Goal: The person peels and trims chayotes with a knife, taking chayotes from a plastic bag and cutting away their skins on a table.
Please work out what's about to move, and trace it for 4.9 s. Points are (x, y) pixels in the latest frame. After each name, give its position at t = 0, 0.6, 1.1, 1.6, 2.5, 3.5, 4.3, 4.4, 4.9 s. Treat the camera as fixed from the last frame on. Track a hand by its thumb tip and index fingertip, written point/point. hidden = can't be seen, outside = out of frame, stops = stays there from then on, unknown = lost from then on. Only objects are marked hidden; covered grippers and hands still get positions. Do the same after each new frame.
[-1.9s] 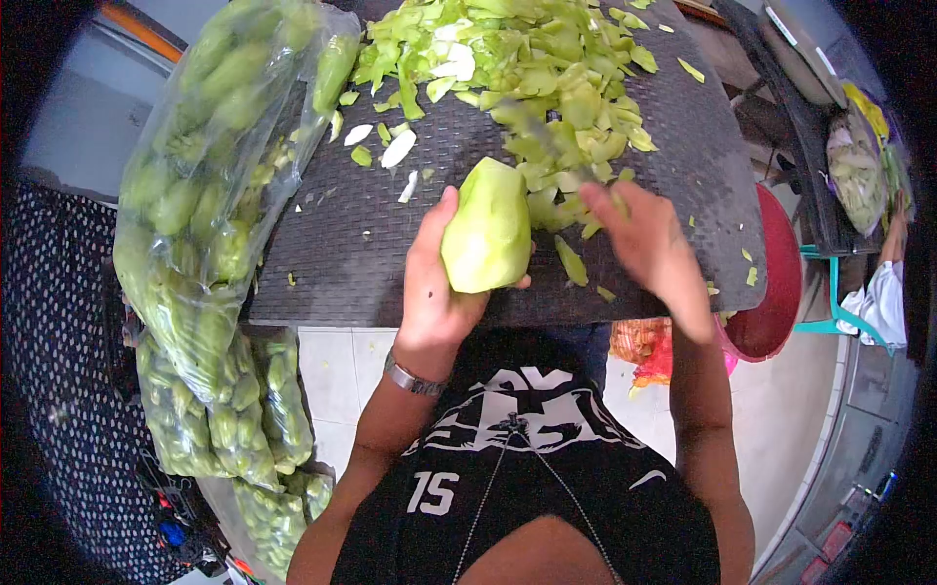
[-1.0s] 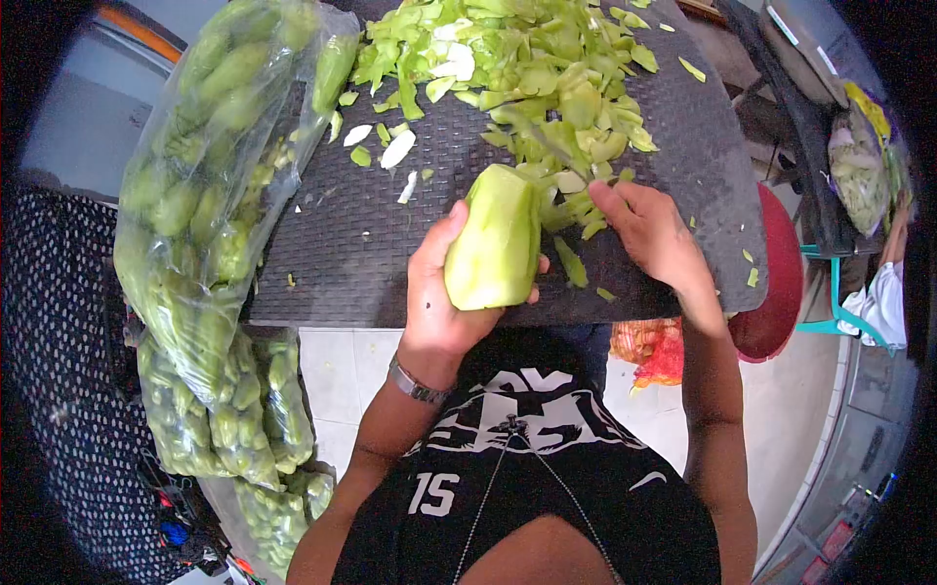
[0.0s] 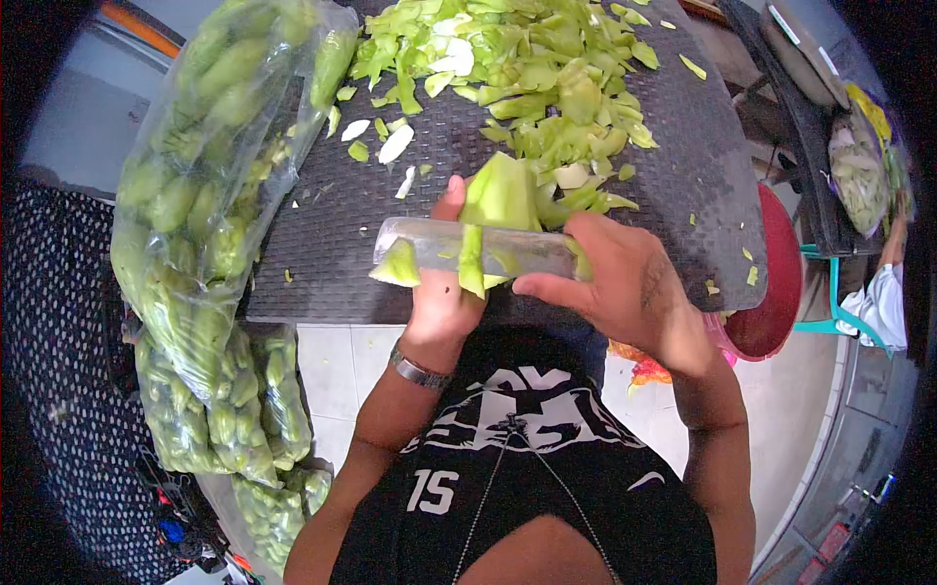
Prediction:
peeled chayote: (499, 205) (492, 221) (503, 205) (497, 228) (491, 204) (493, 217) (505, 207) (506, 207) (511, 247)
kitchen knife: (501, 253) (600, 134) (501, 257) (631, 137) (487, 259) hidden (493, 266) (494, 265) (537, 189)
left hand: (454, 215)/(473, 171) (455, 199)/(489, 180) (548, 276)/(482, 180) (529, 257)/(495, 204) (480, 216)/(473, 171) (441, 181)/(495, 173) (465, 184)/(521, 175) (466, 180)/(523, 174) (481, 193)/(538, 196)
right hand: (530, 287)/(581, 249) (626, 180)/(649, 200) (526, 290)/(576, 242) (646, 157)/(661, 195) (510, 294)/(560, 253) (566, 198)/(583, 233) (518, 303)/(559, 236) (519, 300)/(558, 236) (556, 228)/(588, 222)

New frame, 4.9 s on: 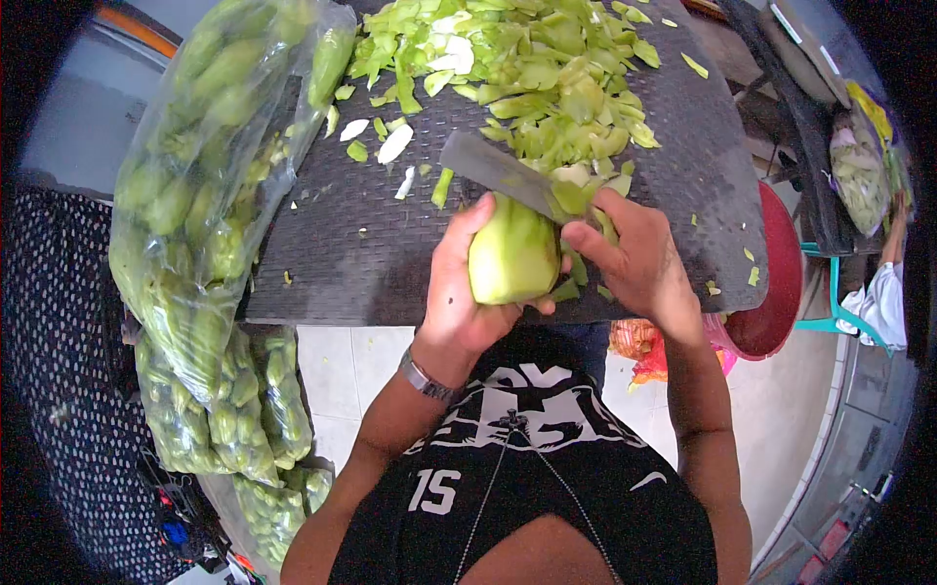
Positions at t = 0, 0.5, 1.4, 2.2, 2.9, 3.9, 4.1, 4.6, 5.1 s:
peeled chayote: (512, 250) (512, 198) (506, 233) (509, 241) (504, 209) (501, 245) (488, 220) (502, 207) (493, 218)
kitchen knife: (539, 190) (501, 252) (596, 130) (558, 185) (496, 276) (568, 137) (548, 171) (489, 271) (548, 180)
left hand: (481, 195)/(540, 197) (465, 196)/(514, 169) (462, 191)/(531, 194) (469, 203)/(517, 197) (459, 182)/(519, 178) (456, 196)/(532, 192) (433, 181)/(497, 176) (459, 200)/(498, 165) (445, 182)/(492, 175)
right hand: (558, 230)/(590, 223) (530, 281)/(567, 236) (622, 172)/(642, 195) (594, 219)/(632, 214) (520, 316)/(567, 266) (594, 183)/(619, 189) (605, 176)/(611, 207) (520, 308)/(565, 257) (574, 225)/(611, 242)

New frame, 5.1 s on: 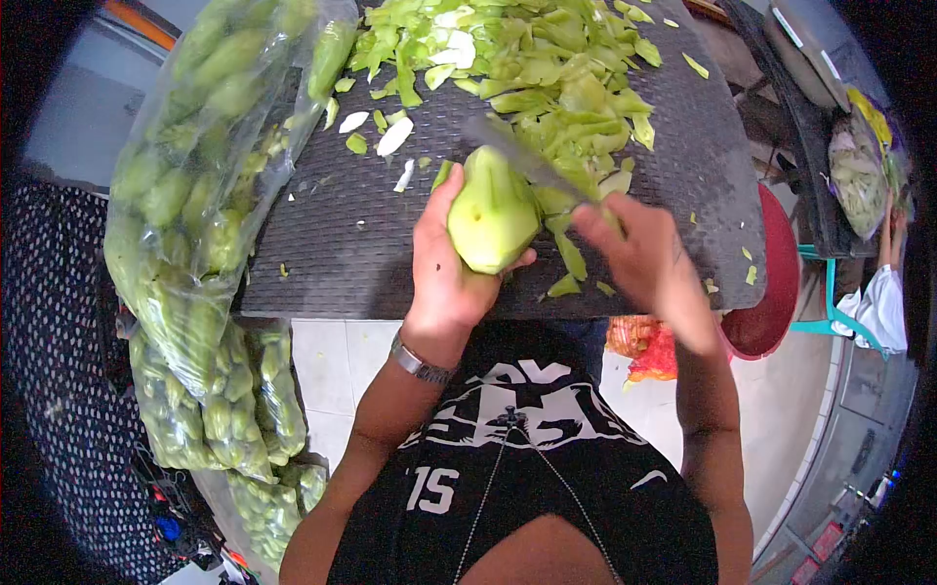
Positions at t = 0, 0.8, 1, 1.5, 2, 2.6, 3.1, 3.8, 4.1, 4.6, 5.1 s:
peeled chayote: (493, 211) (484, 205) (499, 195) (506, 227) (505, 233) (506, 247) (469, 232) (418, 237) (386, 239) (347, 236) (338, 235)
kitchen knife: (549, 174) (525, 204) (495, 251) (518, 205) (578, 175) (539, 230) (624, 136) (696, 187) (696, 197) (692, 176) (700, 213)
pile of green chayote peels: (527, 75) (527, 75) (527, 75) (527, 75) (527, 75) (527, 75) (527, 75) (527, 75) (527, 75) (527, 75) (504, 66)
left hand: (446, 174)/(493, 168) (433, 170)/(487, 162) (448, 175)/(506, 165) (466, 180)/(528, 187) (467, 188)/(534, 198) (462, 211)/(518, 212) (427, 195)/(489, 192) (383, 229)/(429, 198) (352, 231)/(394, 202) (304, 235)/(348, 197) (292, 238)/(347, 196)
right hand: (575, 219)/(611, 237) (559, 250)/(597, 252) (524, 290)/(573, 255) (556, 251)/(594, 226) (611, 229)/(633, 230) (571, 266)/(600, 230) (644, 184)/(668, 203) (710, 209)/(726, 210) (714, 219)/(726, 216) (686, 164)/(696, 156) (567, 279)/(625, 193)

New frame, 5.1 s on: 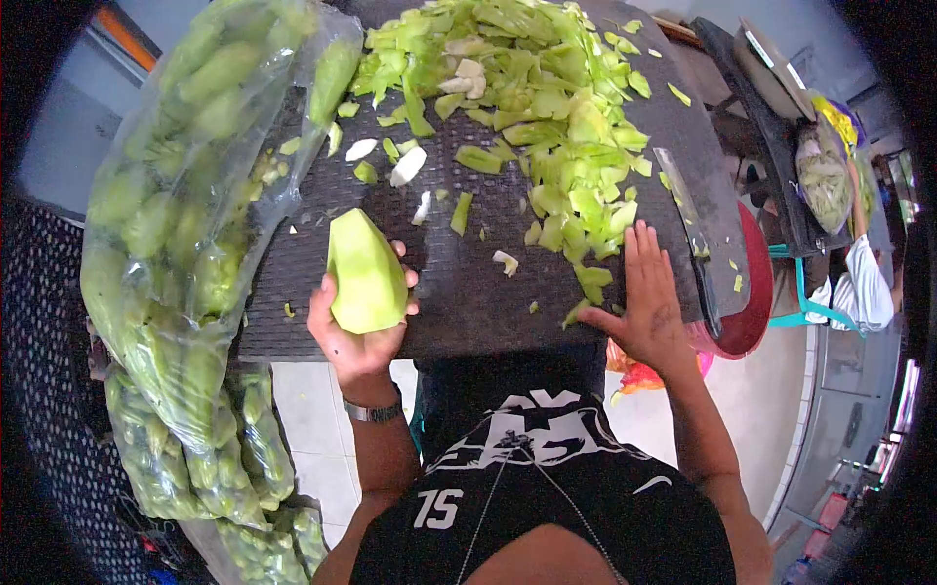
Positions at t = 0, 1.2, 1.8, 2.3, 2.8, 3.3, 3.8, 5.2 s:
peeled chayote: (365, 272) (370, 271) (370, 272) (399, 221) (703, 196) (817, 249) (709, 288) (346, 270)
pile of green chayote peels: (524, 99) (494, 70) (488, 53) (482, 66) stops
left hand: (314, 275)/(370, 230) (320, 276)/(371, 228) (322, 270)/(367, 225) (379, 205)/(401, 189) (738, 192)/(725, 183) (840, 244)/(818, 212) (733, 288)/(708, 275) (305, 275)/(347, 227)
right hand: (586, 305)/(637, 222) (573, 136)/(627, 120) (491, 75)/(557, 71) (485, 74)/(557, 66) (594, 108)/(609, 105) (549, 205)/(569, 186) (512, 253)/(516, 222) outside

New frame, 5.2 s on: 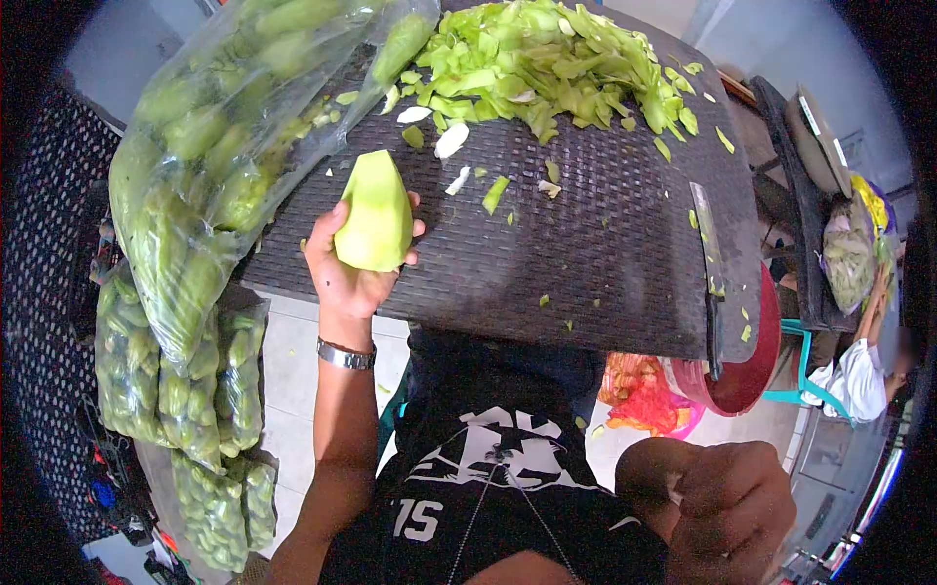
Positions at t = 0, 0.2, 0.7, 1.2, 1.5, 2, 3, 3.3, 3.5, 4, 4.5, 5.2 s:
peeled chayote: (373, 212) (373, 212) (372, 212) (372, 212) (372, 211) (367, 215) (494, 222) (510, 225) (512, 226) (514, 234) (531, 233) (560, 230)
kitchen knife: (710, 266) (710, 266) (710, 266) (710, 266) (710, 266) (710, 266) (603, 274) (545, 253) (545, 244) (533, 247) (547, 228) (572, 243)
left hand: (333, 204)/(385, 173) (335, 204)/(389, 173) (331, 206)/(384, 177) (333, 207)/(384, 176) (333, 204)/(383, 172) (328, 197)/(390, 182) (464, 171)/(504, 177) (477, 174)/(516, 178) (484, 175)/(523, 186) (475, 179)/(525, 196) (477, 185)/(518, 190) (616, 180)/(604, 148)
right hand: outside outside (320, 556)/(324, 539) (502, 548)/(525, 531) outside/(674, 581) (702, 284)/(714, 283) (598, 341)/(611, 321) (556, 335)/(569, 302) (552, 327)/(563, 295) (536, 322)/(547, 328) (554, 304)/(566, 301) (583, 288)/(592, 287)

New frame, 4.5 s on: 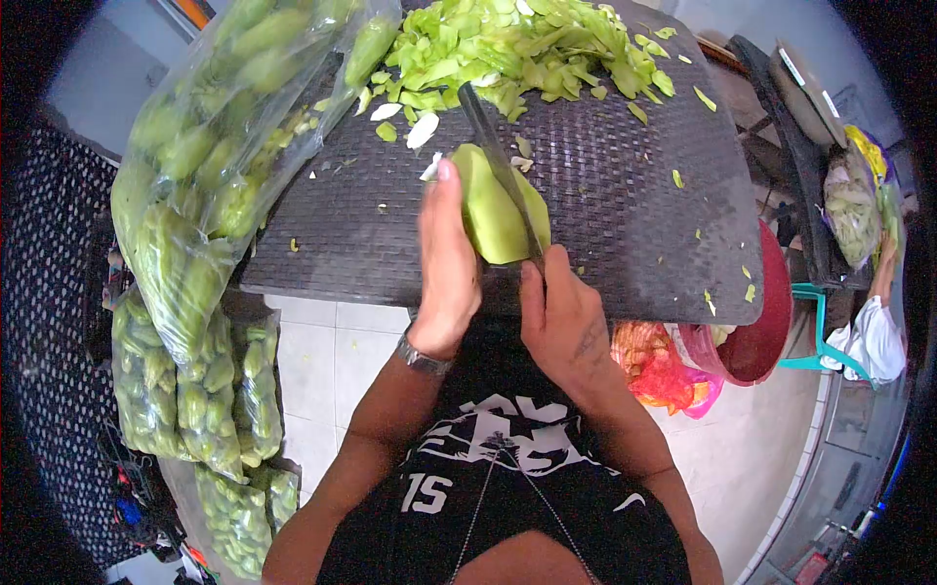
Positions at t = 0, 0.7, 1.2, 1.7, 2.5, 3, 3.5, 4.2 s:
peeled chayote: (499, 205) (532, 200) (532, 200) (532, 200) (486, 224) (482, 213) (480, 206) (479, 173)
kitchen knife: (514, 197) (545, 209) (542, 195) (549, 194) (562, 202) (660, 233) (571, 274) (564, 273)
left hand: (432, 162)/(479, 164) (574, 140)/(563, 113) (564, 135)/(564, 128) (554, 136)/(545, 142) (507, 229)/(452, 200) (484, 210)/(503, 188) (432, 160)/(478, 155) (440, 132)/(487, 125)
right hand: (527, 271)/(539, 267) (560, 255)/(570, 253) (563, 257)/(573, 250) (582, 243)/(591, 213) (576, 249)/(588, 246) (640, 270)/(647, 223) (574, 313)/(590, 237) (573, 321)/(580, 247)

